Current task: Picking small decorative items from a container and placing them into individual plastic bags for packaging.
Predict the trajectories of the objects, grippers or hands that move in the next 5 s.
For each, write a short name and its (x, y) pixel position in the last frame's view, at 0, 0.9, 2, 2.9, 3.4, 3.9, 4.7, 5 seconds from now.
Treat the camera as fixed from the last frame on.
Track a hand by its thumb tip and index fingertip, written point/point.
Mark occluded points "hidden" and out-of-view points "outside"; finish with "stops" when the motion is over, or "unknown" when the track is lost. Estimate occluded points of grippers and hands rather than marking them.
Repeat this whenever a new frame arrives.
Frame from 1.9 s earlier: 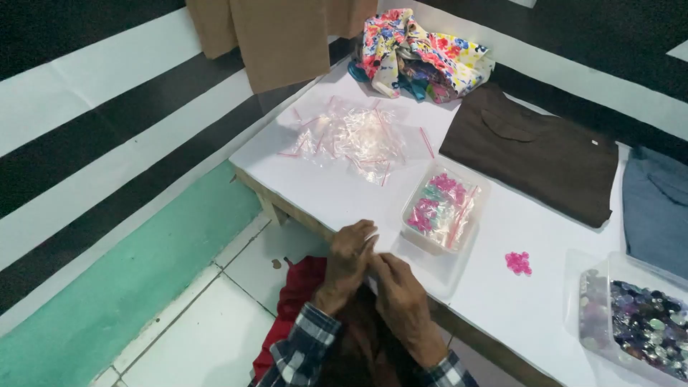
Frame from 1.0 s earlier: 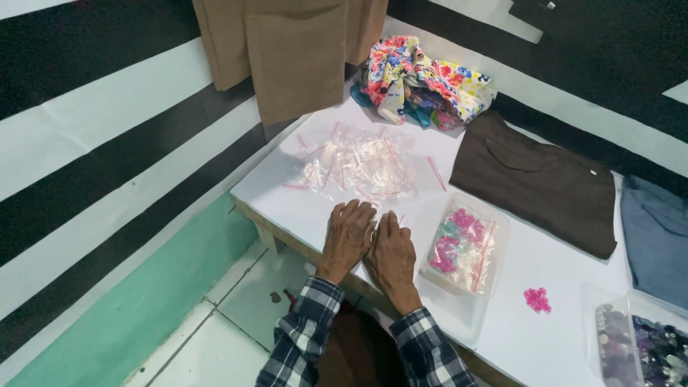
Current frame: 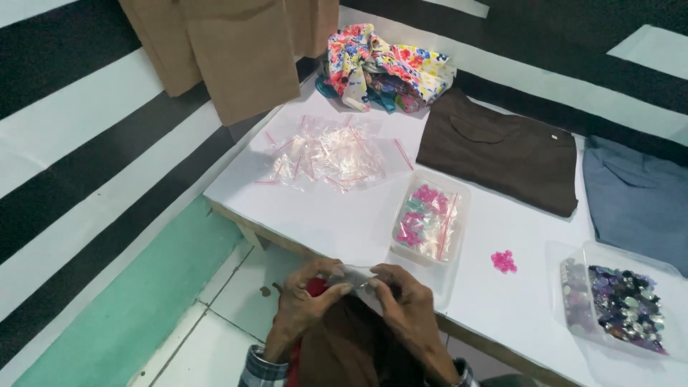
small clear zip bag: (357, 281) (521, 313) (540, 331) (546, 320) (544, 306) (563, 307) (547, 293) (541, 300)
left hand: (349, 286)/(343, 274) (513, 303)/(500, 285) (547, 324)/(548, 323) (547, 315)/(542, 314) (531, 302)/(527, 309) (571, 326)/(578, 292) (537, 297)/(545, 290) (538, 300)/(540, 297)
right hand: (373, 282)/(372, 272) (542, 323)/(538, 330) (542, 327)/(532, 327) (547, 315)/(561, 292) (546, 315)/(552, 305) (567, 326)/(554, 316) (563, 308)/(560, 299) (549, 313)/(540, 295)

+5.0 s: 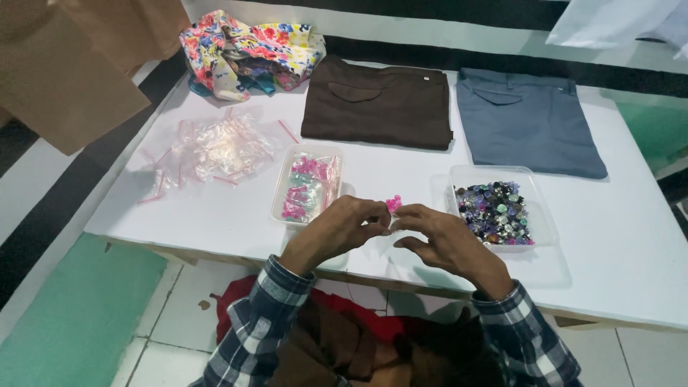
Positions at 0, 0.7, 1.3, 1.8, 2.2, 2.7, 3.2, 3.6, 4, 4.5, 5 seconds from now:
small clear zip bag: (387, 232) (374, 227) (381, 224) (385, 218) (382, 220) (371, 216) (372, 219) (381, 218) (372, 217) stops
bunch of pink buttons: (393, 203) (393, 203) (393, 203) (393, 203) (393, 203) (393, 203) (393, 203) (386, 208) (368, 223) stops
left hand: (385, 233)/(386, 230) (368, 218)/(371, 212) (375, 218)/(378, 212) (381, 214)/(382, 208) (381, 212)/(380, 208) (371, 208)/(371, 204) (371, 212)/(371, 207) (383, 211)/(380, 205) (371, 210)/(372, 205) stops
right hand: (399, 241)/(389, 229) (411, 217)/(400, 197) (404, 216)/(403, 207) (393, 204)/(395, 193) (391, 206)/(389, 194) (404, 215)/(397, 199) (401, 215)/(400, 208) (392, 202)/(392, 190) (402, 200)/(397, 189) (395, 215)/(392, 210) (382, 206)/(382, 190)

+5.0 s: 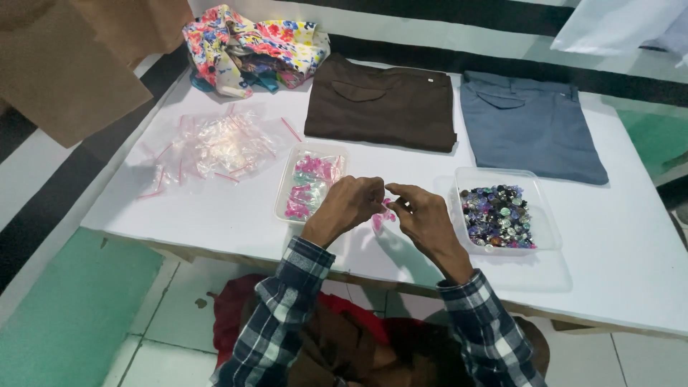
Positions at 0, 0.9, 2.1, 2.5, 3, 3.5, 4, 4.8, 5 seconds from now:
small clear zip bag: (381, 216) (375, 212) (387, 214) (391, 215) (402, 218) (413, 217) (428, 228) (424, 240) (425, 240)
bunch of pink buttons: (378, 221) (372, 219) (381, 221) (383, 223) (399, 224) (409, 221) (422, 236) (421, 247) (422, 248)
left hand: (381, 207)/(380, 202) (373, 208)/(370, 202) (380, 215)/(378, 211) (381, 218)/(381, 213) (398, 214)/(396, 209) (412, 237)/(423, 199) (419, 229)/(430, 200) (425, 233)/(426, 225) (424, 233)/(427, 228)
right hand: (389, 205)/(389, 189) (393, 219)/(392, 213) (393, 210)/(391, 201) (401, 213)/(398, 208) (408, 210)/(406, 203) (418, 225)/(418, 218) (438, 222)/(448, 202) (427, 228)/(426, 228) (427, 230)/(426, 231)

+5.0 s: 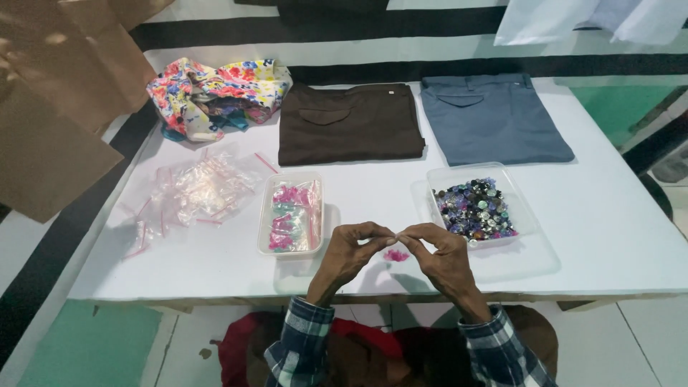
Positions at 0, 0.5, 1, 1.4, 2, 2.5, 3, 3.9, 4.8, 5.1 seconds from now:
small clear zip bag: (396, 248) (388, 242) (358, 221) (294, 214) (292, 209) (296, 208) (297, 206) (293, 215) stops
bunch of pink buttons: (396, 256) (394, 251) (345, 238) (282, 219) (288, 213) stops
left hand: (397, 241)/(398, 236) (393, 248)/(391, 228) (336, 229)/(331, 212) (285, 203)/(279, 191) (285, 215)/(285, 202) (281, 227)/(284, 202) (292, 204)/(285, 195) (374, 209)/(375, 200) (439, 195)/(438, 200) (439, 198)/(436, 204)
right hand: (400, 238)/(398, 239) (396, 234)/(392, 234) (382, 221)/(385, 207) (318, 215)/(321, 205) (294, 224)/(302, 210) (300, 227)/(303, 218) (296, 230)/(302, 214) (432, 188)/(429, 182) (471, 202)/(473, 200) (463, 203)/(460, 202)

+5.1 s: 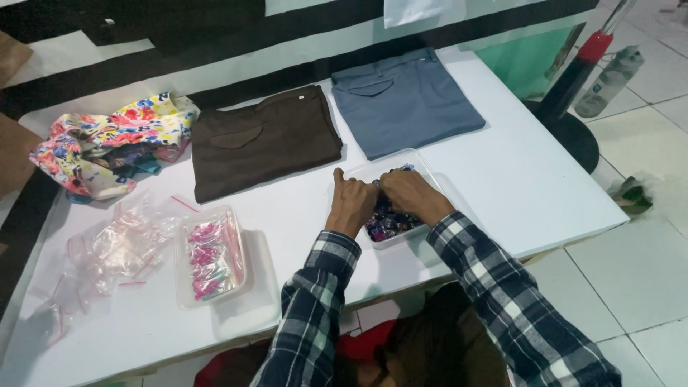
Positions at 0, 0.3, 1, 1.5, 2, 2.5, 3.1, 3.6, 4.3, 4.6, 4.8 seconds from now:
left hand: (366, 196)/(365, 202) (367, 197)/(367, 203) (364, 181)/(366, 171) (362, 188)/(368, 178) (366, 196)/(375, 192) (383, 191)/(386, 192) (387, 187)/(395, 177) (395, 184)/(392, 170) (382, 196)/(390, 192) (382, 195)/(379, 191) (382, 192)/(381, 191)
right hand: (393, 194)/(390, 193) (393, 186)/(395, 190) (382, 200)/(380, 201) (373, 210)/(380, 212) (398, 191)/(391, 181) (410, 192)/(403, 193) (406, 187)/(402, 174) (395, 186)/(392, 170) (402, 184)/(399, 176) stops

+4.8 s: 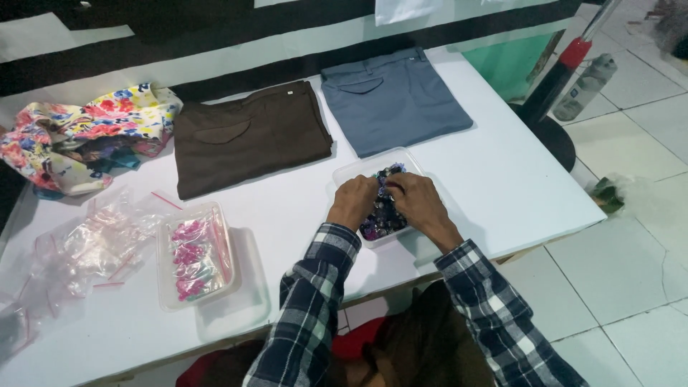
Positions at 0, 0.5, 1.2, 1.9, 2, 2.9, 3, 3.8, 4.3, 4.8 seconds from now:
few pink buttons: (387, 184) (384, 182) (381, 180) (370, 182) (363, 182) (294, 220) stops
left hand: (368, 193)/(367, 192) (365, 200)/(368, 194) (380, 188)/(378, 174) (370, 190)/(367, 175) (363, 190)/(359, 174) (292, 227)/(289, 222) (292, 227)/(289, 220) (286, 224)/(280, 207) (353, 207)/(363, 198) (350, 202)/(361, 195)
right hand: (389, 187)/(385, 179) (390, 188)/(386, 179) (384, 186)/(380, 172) (375, 187)/(369, 176) (368, 186)/(362, 176) (296, 220)/(295, 214) (296, 222)/(294, 214) (293, 224)/(287, 210) (385, 196)/(372, 197) (390, 184)/(390, 177)

